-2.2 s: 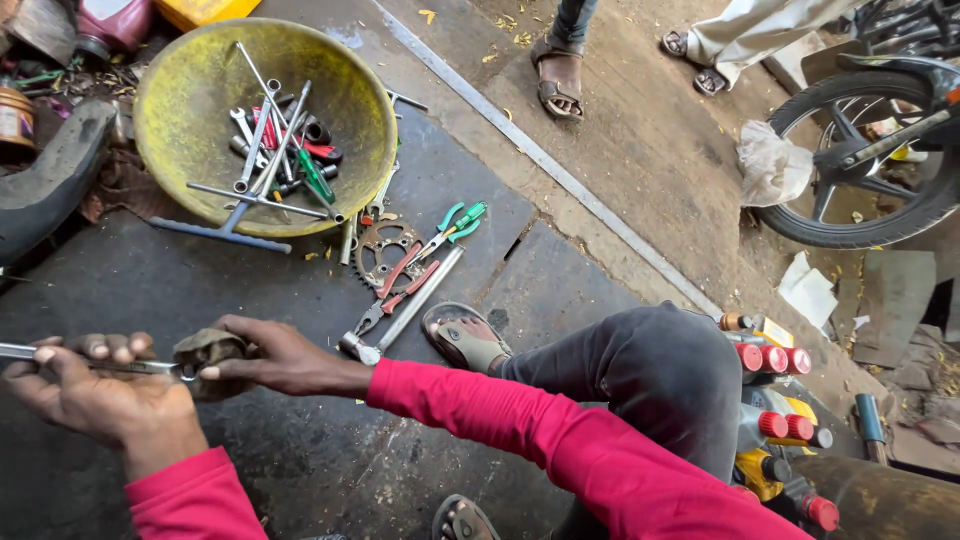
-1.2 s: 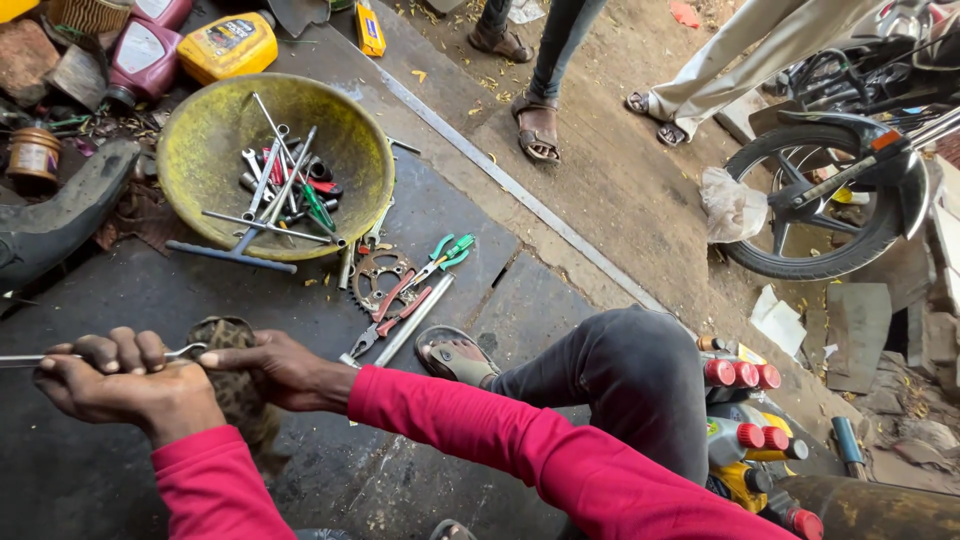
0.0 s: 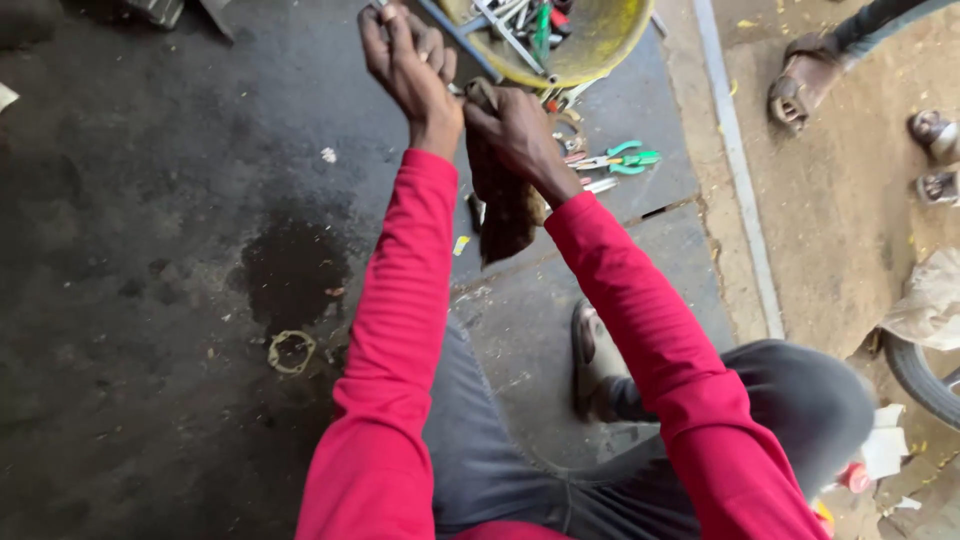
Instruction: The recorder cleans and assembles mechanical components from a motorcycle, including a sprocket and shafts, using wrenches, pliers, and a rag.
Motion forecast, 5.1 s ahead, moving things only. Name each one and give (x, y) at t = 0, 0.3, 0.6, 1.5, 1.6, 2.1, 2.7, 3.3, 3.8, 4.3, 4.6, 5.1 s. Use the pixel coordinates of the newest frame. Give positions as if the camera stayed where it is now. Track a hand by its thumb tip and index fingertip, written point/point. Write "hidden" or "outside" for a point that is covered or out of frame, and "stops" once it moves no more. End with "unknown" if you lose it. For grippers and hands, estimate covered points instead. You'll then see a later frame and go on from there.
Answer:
silver combination wrench: (394, 21) (427, 37) (479, 60) outside stops
dirty brown rag: (501, 187) (550, 183) (563, 213) (602, 174) (602, 173) (658, 175) (677, 194) (676, 195) (670, 198) stops
large green-handled screwdriver: (542, 27) (542, 27) (542, 27) (542, 27) (542, 27) (542, 27) (542, 27) (544, 41) (547, 38) (526, 32) (516, 14) outside
blue T-handle socket wrench: (463, 30) (463, 30) (463, 30) (463, 30) (463, 30) (471, 20) outside stops
silver T-handle socket wrench: (507, 15) (507, 15) (507, 15) (507, 15) (507, 15) (507, 15) (507, 15) (507, 15) (507, 15) (507, 15) outside outside
left hand: (386, 5)/(400, 18) (416, 12)/(424, 24) (459, 28)/(469, 27) (462, 60)/(445, 49) (455, 52)/(441, 39) outside (509, 24)/(508, 10) (556, 74)/(554, 62) (555, 69)/(558, 53) (515, 60)/(528, 39) (507, 39)/(514, 22) (461, 14)/outside
right hand: (471, 96)/(492, 105) (507, 151)/(523, 154) (512, 164)/(500, 138) (577, 133)/(574, 128) (578, 125)/(575, 121) (650, 120)/(648, 120) (682, 141)/(679, 143) (684, 143)/(680, 142) (678, 147)/(674, 146) (669, 148)/(666, 148) stops

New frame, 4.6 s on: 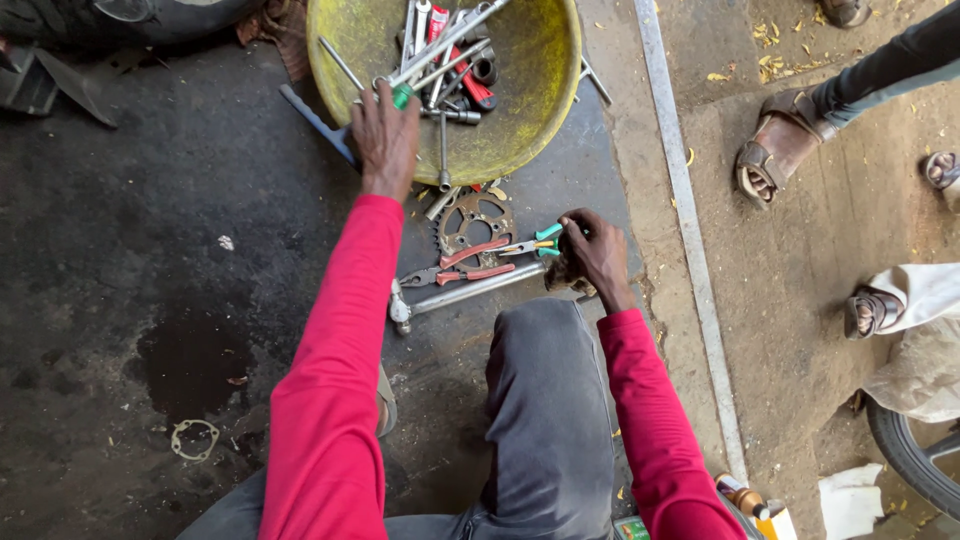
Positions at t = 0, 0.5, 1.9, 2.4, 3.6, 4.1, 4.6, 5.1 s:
dirty brown rag: (566, 270) (565, 270) (563, 267) (564, 269) (557, 264) (576, 211) (603, 134) (576, 176)
red-handled combination pliers: (456, 267) (456, 267) (456, 267) (456, 267) (456, 267) (456, 267) (459, 248) (470, 229)
large green-handled screwdriver: (403, 93) (360, 62) (402, 114) (374, 126) stops
blue T-handle socket wrench: (338, 137) (338, 137) (338, 137) (338, 137) (326, 89) (288, 136) stops
silver T-handle socket wrench: (435, 48) (403, 35) (382, 33) (346, 83) stops
left hand: (401, 115)/(406, 99) (356, 94)/(360, 66) (390, 146)/(382, 121) (381, 132)/(359, 95) (309, 89)/(296, 81) (316, 160)/(305, 156) (445, 246)/(447, 228) (459, 216)/(460, 194)

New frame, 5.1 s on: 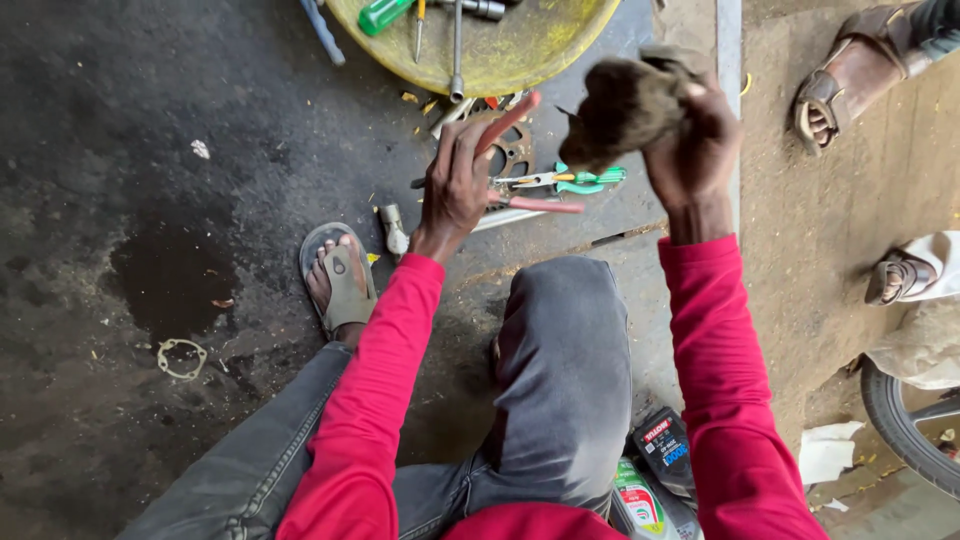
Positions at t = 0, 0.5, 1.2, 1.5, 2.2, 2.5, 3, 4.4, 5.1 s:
dirty brown rag: (622, 108) (579, 94) outside outside (553, 108) (557, 38) outside (581, 77) (553, 109)
red-handled combination pliers: (501, 162) (505, 100) (527, 61) (521, 53) (464, 46) (472, 69) (479, 50) (440, 52) (488, 7)
left hand: (481, 148)/(484, 122) (495, 100)/(491, 70) (530, 63)/(521, 9) (524, 33)/(528, 31) outside outside outside outside outside
right hand: (696, 89)/(671, 52) (631, 25)/(617, 18) outside outside (562, 114)/(573, 92) (572, 55)/(569, 53) (584, 7)/outside (594, 16)/(570, 42) (556, 25)/(534, 13)

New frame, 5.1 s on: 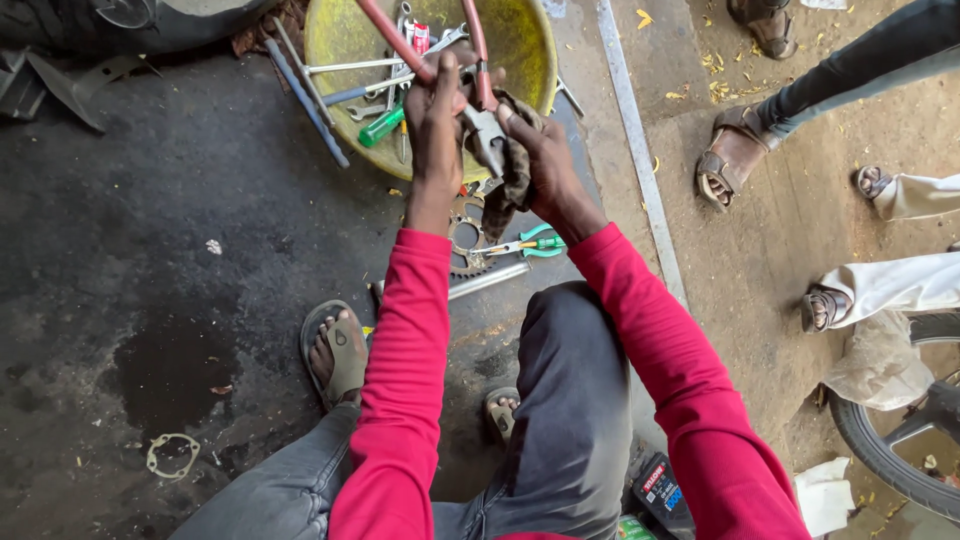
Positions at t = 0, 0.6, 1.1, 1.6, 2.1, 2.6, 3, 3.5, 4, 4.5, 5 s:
dirty brown rag: (510, 168) (460, 124) (489, 148) (484, 147) (480, 126) (530, 117) (512, 145) (523, 125) (453, 106) (491, 150) (473, 119)
red-handled combination pliers: (461, 90) (434, 68) (387, 79) (426, 80) (401, 93) (394, 82) (398, 74) (406, 85) (396, 78) (392, 84) (370, 80)
left hand: (446, 59)/(472, 63) (419, 60)/(441, 60) (365, 49)/(383, 36) (393, 55)/(343, 48) (342, 59)/(378, 26) (329, 78)/(343, 45) (323, 60)/(348, 27) (327, 62)/(370, 43) (350, 55)/(391, 55) (317, 49)/(361, 58) (310, 53)/(336, 35)
right hand: (506, 108)/(488, 103) (447, 149)/(450, 94) (472, 148)/(482, 125) (472, 145)/(476, 117) (483, 115)/(478, 97) (552, 66)/(556, 56) (497, 116)/(501, 113) (491, 135)/(514, 116) (458, 111)/(457, 60) (484, 171)/(477, 152) (464, 161)/(447, 143)

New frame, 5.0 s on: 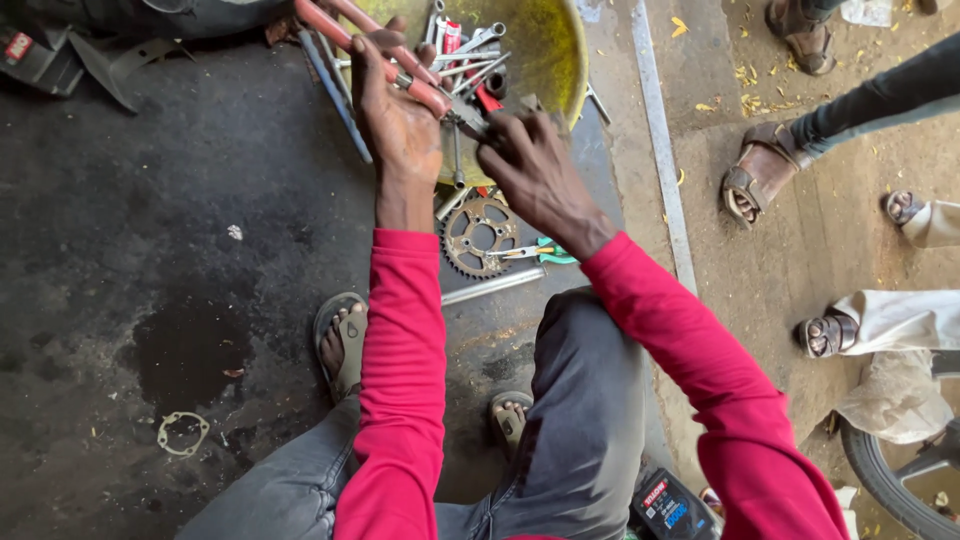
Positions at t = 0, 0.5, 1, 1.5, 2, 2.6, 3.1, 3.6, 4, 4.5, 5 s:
dirty brown rag: (513, 123) (475, 110) (512, 151) (527, 136) (501, 218) (531, 176) (556, 189) (550, 246) (555, 238) (578, 175) (529, 147)
red-handled combination pliers: (415, 79) (393, 84) (397, 85) (421, 99) (358, 97) (456, 94) (427, 135) (415, 146) stops
green-handled needle-nose pliers: (540, 252) (540, 252) (540, 252) (540, 252) (540, 252) (540, 252) (540, 252) (510, 255) (527, 235) (490, 170) (477, 171)
left hand: (357, 50)/(383, 32) (357, 56)/(374, 41) (312, 67)/(348, 17) (344, 56)/(398, 24) (274, 77)/(317, 37) (392, 84)/(416, 80) (418, 119)/(430, 119) (376, 128)/(343, 116) (401, 166)/(391, 149) (500, 171)/(506, 171) (509, 151)/(518, 151)
right hand: (501, 164)/(486, 145) (462, 148)/(458, 126) (491, 162)/(498, 127) (510, 105)/(527, 96) (473, 168)/(476, 172) (536, 113)/(525, 130) (541, 140)/(544, 143) (519, 248)/(519, 232) (539, 231)/(539, 220) (593, 132)/(584, 139) (514, 145)/(523, 130)

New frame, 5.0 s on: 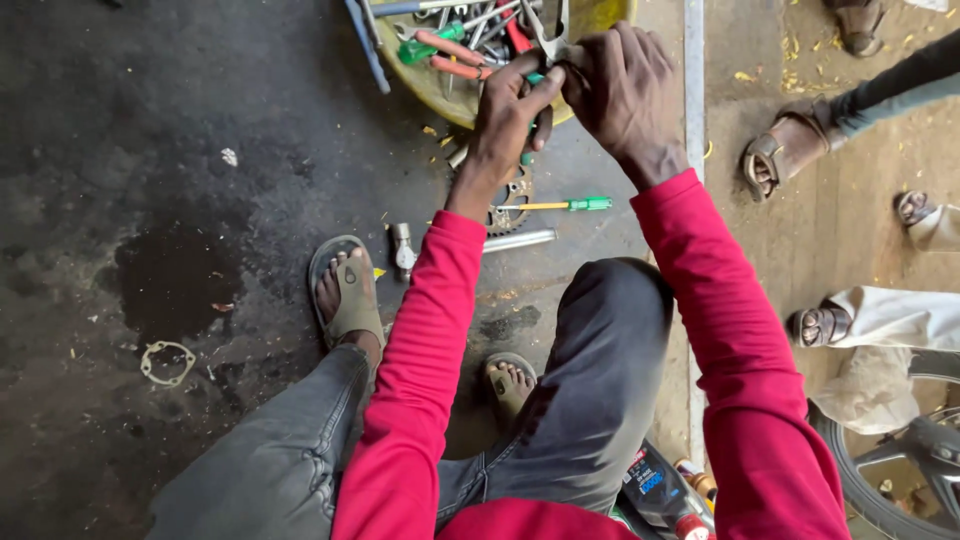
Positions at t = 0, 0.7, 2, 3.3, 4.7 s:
dirty brown rag: (582, 72) (577, 54) (597, 39) (582, 48) (595, 75)
green-handled needle-nose pliers: (546, 72) (545, 61) (548, 7) outside (520, 32)
left hand: (560, 72)/(568, 75) (536, 62)/(552, 76) (544, 62)/outside (546, 39)/outside (478, 18)/(466, 12)
right hand: (564, 68)/(579, 49) (574, 30)/outside (578, 29)/(603, 10) (561, 41)/(595, 17) (581, 66)/(603, 36)

